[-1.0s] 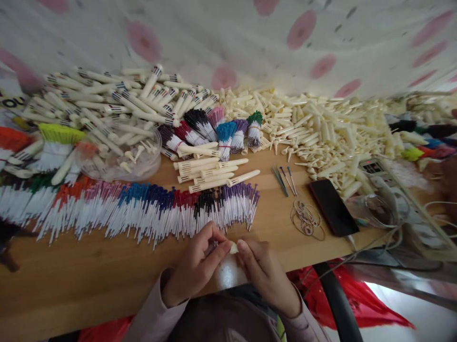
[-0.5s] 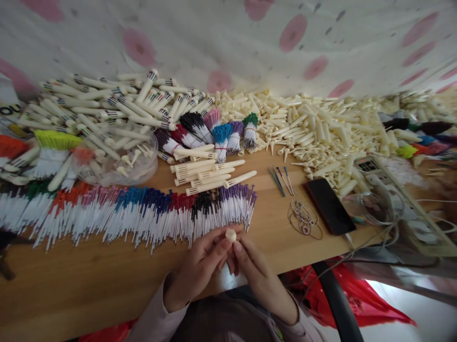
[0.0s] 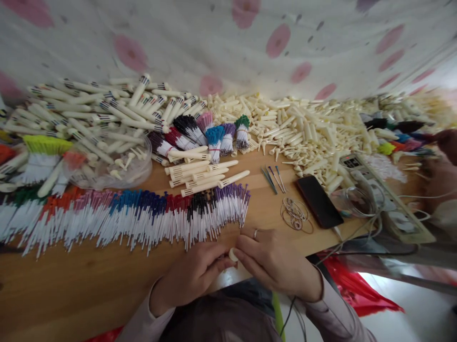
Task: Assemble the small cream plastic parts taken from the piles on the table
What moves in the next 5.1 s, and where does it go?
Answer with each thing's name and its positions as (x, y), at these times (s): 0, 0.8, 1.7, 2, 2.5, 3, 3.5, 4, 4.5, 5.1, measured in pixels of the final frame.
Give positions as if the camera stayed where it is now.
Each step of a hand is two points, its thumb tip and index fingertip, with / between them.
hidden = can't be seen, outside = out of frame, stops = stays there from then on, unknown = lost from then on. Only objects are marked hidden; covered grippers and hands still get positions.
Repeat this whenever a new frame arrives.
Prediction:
cream plastic cone part with stem: (233, 255) (241, 262) (239, 240) (233, 214) (212, 152) hidden hidden hidden hidden hidden
cream plastic cone part with stem: hidden hidden hidden hidden hidden hidden (237, 213) (225, 236) stops
left hand: (236, 258)/(231, 272) (238, 268)/(230, 281) (229, 248)/(239, 254) (219, 236)/(228, 238) (217, 229)/(216, 251) (212, 228)/(211, 249) (188, 212)/(197, 243) (211, 221)/(207, 249) (214, 221)/(212, 246) (214, 220)/(212, 245)
right hand: (237, 253)/(242, 264) (246, 258)/(255, 276) (241, 236)/(246, 251) (229, 215)/(234, 222) (204, 154)/(207, 150) (260, 147)/(265, 143) (248, 211)/(247, 211) (238, 236)/(233, 235) (236, 244)/(233, 246) (230, 235)/(230, 243)

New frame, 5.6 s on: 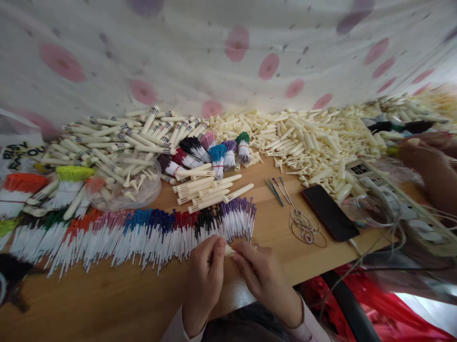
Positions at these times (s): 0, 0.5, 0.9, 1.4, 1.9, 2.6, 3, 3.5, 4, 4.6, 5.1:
left hand: (220, 239)/(222, 263) (221, 241)/(224, 262) (227, 248)/(227, 266) (222, 242)/(223, 263) (225, 241)/(224, 262) (227, 243)/(227, 245) (229, 247)/(230, 253) (224, 242)/(225, 246) (186, 226)/(189, 246) (212, 237)/(212, 233) (205, 239)/(211, 244)
right hand: (232, 254)/(231, 262) (237, 250)/(242, 274) (239, 246)/(247, 277) (233, 253)/(235, 264) (236, 250)/(238, 267) (236, 253)/(233, 260) (237, 256)/(237, 269) (232, 248)/(234, 263) (138, 173)/(139, 152) (272, 165)/(277, 160) (272, 163)/(275, 165)

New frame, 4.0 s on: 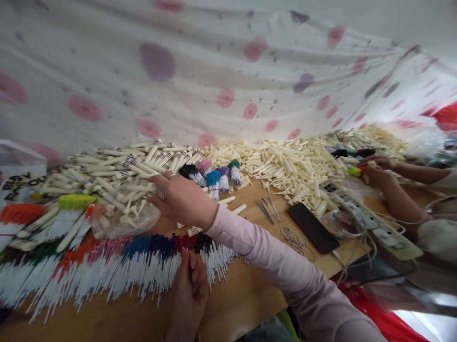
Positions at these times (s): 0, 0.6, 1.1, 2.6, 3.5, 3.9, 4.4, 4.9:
cream plastic cone part with stem: hidden hidden hidden (224, 265) (228, 269) (228, 270) (232, 276) (237, 282)
left hand: (190, 246)/(191, 268) (212, 258)/(212, 254) (208, 257)/(213, 263) (215, 257)/(215, 265) (220, 258)/(219, 267) (221, 260)/(220, 267) (228, 267)/(226, 273) (233, 275)/(232, 281)
right hand: (150, 199)/(152, 181) (260, 187)/(264, 182) (260, 185)/(263, 187) (223, 264)/(228, 269) (228, 271)/(233, 278) (227, 271)/(231, 272) (232, 270)/(238, 290) (233, 272)/(242, 293)

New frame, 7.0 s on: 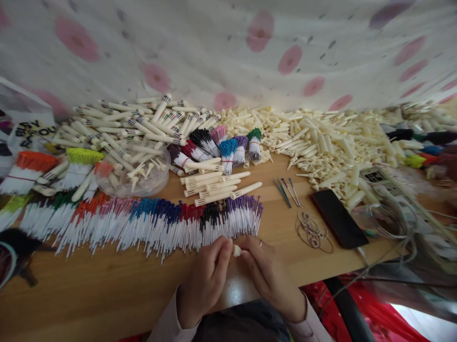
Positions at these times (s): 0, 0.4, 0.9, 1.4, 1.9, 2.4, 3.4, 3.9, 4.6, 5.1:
cream plastic cone part with stem: (237, 251) (236, 254) (240, 245) (237, 258) (248, 299) (244, 274) hidden hidden hidden hidden
cream plastic cone part with stem: hidden hidden hidden hidden hidden hidden hidden hidden (279, 177) (240, 241)
left hand: (229, 243)/(227, 264) (229, 248)/(227, 268) (232, 244)/(236, 246) (241, 263)/(236, 279) (250, 311)/(240, 329) (238, 277)/(237, 286) (218, 240)/(220, 237) (224, 242)/(227, 237) (221, 241)/(222, 242) (221, 243)/(220, 238)
right hand: (243, 250)/(238, 256) (241, 257)/(241, 274) (244, 246)/(238, 261) (250, 260)/(253, 264) (251, 295)/(262, 319) (247, 270)/(256, 287) (251, 157)/(254, 164) (314, 159)/(318, 167) (278, 182)/(279, 186) (246, 242)/(243, 242)

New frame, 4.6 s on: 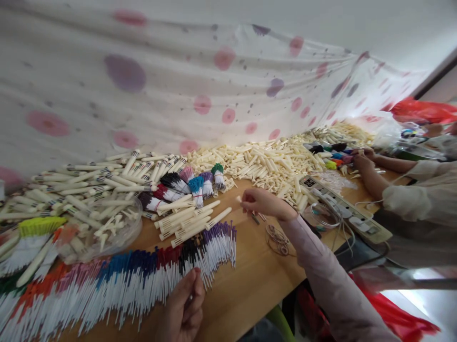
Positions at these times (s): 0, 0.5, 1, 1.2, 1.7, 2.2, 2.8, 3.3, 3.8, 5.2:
cream plastic cone part with stem: (239, 199) (214, 268) (216, 272) (219, 273) (221, 274) (221, 274) (219, 276) (214, 275) (215, 278) (230, 316)
left hand: (196, 273)/(200, 276) (195, 275)/(197, 272) (207, 275)/(208, 276) (211, 274)/(211, 273) (212, 274)/(212, 272) (213, 276)/(214, 273) (212, 276)/(212, 273) (207, 273)/(210, 273) (208, 276)/(214, 278) (234, 321)/outside
right hand: (239, 204)/(242, 207) (217, 266)/(218, 268) (221, 269)/(221, 273) (224, 271)/(225, 274) (227, 270)/(225, 278) (222, 274)/(223, 280) (219, 279)/(221, 286) (219, 277)/(218, 294) (218, 279)/(224, 301) (229, 307)/(246, 324)

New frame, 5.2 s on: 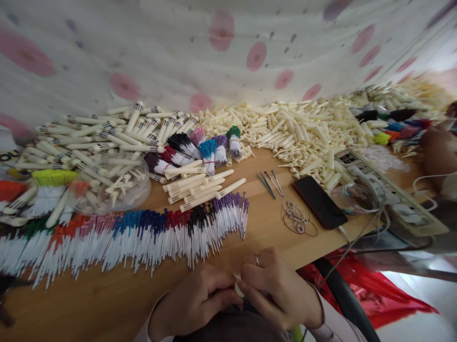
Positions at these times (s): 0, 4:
left hand: (242, 293)/(237, 310) (230, 246)/(236, 244)
right hand: (239, 282)/(255, 299) (253, 148)/(254, 141)

